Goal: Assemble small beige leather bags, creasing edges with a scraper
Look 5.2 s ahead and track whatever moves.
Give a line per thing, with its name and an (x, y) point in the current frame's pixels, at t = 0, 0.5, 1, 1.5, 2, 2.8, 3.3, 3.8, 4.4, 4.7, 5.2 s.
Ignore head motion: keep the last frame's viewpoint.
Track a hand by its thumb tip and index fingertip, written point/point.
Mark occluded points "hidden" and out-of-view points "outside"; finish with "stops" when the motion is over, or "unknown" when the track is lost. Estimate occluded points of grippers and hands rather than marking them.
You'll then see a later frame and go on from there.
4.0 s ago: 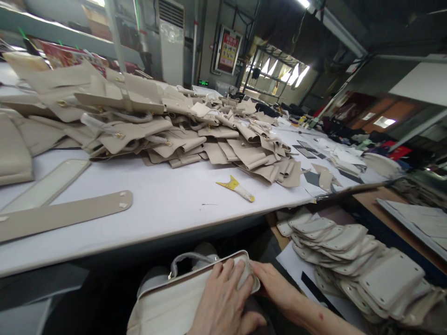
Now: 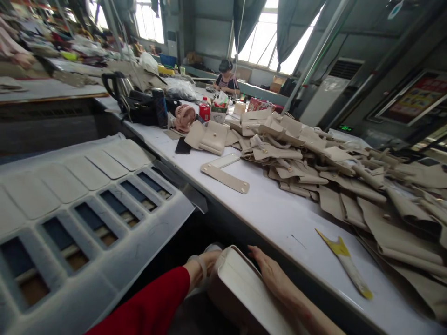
small beige leather handbag: (248, 298) (241, 293) (260, 306) (270, 310) (271, 305) (256, 299) (273, 301) (263, 302) (273, 310) stops
right hand: (254, 249)/(247, 248) (242, 249)/(228, 250) (250, 262)/(240, 250) (297, 306)/(280, 288) (285, 287)/(284, 280) (292, 331)/(277, 311) unknown

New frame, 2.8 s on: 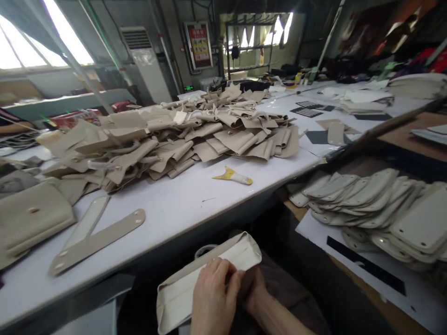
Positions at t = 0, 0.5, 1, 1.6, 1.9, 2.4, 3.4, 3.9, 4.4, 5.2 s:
small beige leather handbag: (208, 281) (209, 271) (209, 278) (210, 280) (209, 280) (207, 283) (205, 284) (212, 274) (199, 287) (217, 276)
left hand: (237, 271)/(235, 282) (238, 267)/(236, 279) (239, 267)/(237, 279) (238, 271)/(239, 282) (226, 283)/(230, 289) (199, 305)/(204, 312) unknown

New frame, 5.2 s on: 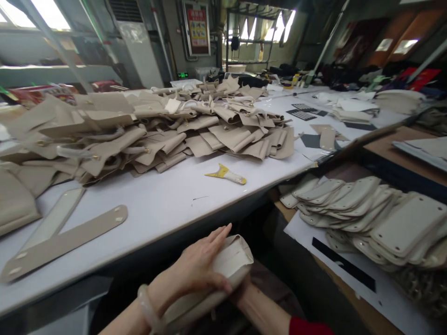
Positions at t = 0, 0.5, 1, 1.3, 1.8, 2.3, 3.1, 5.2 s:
small beige leather handbag: (208, 284) (212, 271) (220, 245) (212, 268) (211, 272) (213, 270) (209, 266) (216, 266)
yellow forked scraper: (226, 174) (226, 174) (226, 174) (226, 171) (290, 256) (267, 296) (255, 289) hidden
left hand: (231, 293)/(230, 227) (263, 225)/(265, 261) (251, 261)/(256, 263) (243, 264)/(260, 262) (244, 265)/(262, 262) (248, 265)/(261, 257) (245, 260)/(262, 249) (234, 236)/(232, 255)

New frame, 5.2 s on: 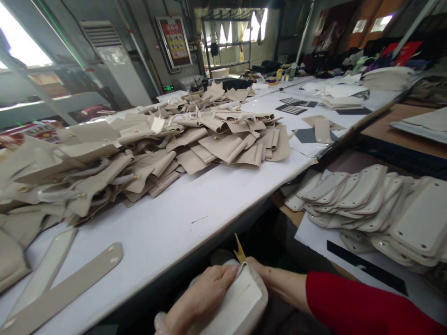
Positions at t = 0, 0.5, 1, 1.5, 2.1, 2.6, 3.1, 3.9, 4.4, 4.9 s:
small beige leather handbag: (223, 309) (224, 327) (223, 325) (221, 322) (215, 321) (213, 321) (214, 320) (210, 315) (208, 327) (211, 332)
yellow forked scraper: hidden hidden (254, 259) (266, 263) (257, 250) (256, 250) (257, 253) (256, 251) (260, 263) (273, 285)
left hand: (238, 267)/(241, 288) (239, 272)/(226, 294) (241, 271)/(223, 290) (242, 275)/(239, 276) (242, 277)/(245, 255) (239, 273)/(243, 255) (238, 271)/(243, 258) (239, 271)/(238, 273) (241, 272)/(239, 271) (237, 270)/(240, 275)

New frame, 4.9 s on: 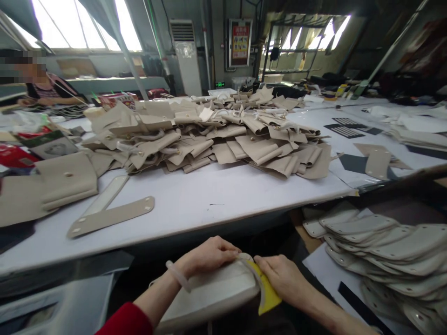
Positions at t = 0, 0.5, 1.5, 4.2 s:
small beige leather handbag: (206, 290) (209, 289) (210, 291) (180, 297)
yellow forked scraper: (269, 285) (262, 251) (258, 252) (151, 270)
left hand: (241, 255)/(241, 263) (243, 256)/(243, 261) (238, 259)/(236, 266) (145, 280)/(157, 280)
right hand: (257, 252)/(264, 277) (251, 252)/(248, 243) (248, 257)/(243, 245) (117, 298)/(147, 277)

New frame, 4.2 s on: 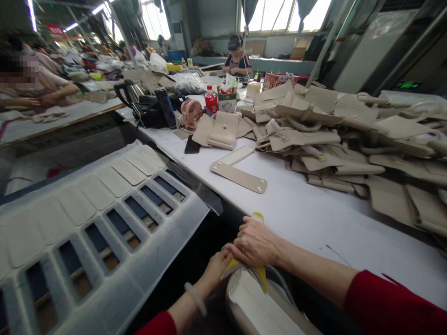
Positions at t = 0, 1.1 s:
small beige leather handbag: (262, 307) (260, 324)
yellow forked scraper: (253, 254) (267, 281)
left hand: (237, 249)/(239, 255) (239, 266)/(245, 288)
right hand: (228, 249)/(244, 253) (241, 256)/(254, 275)

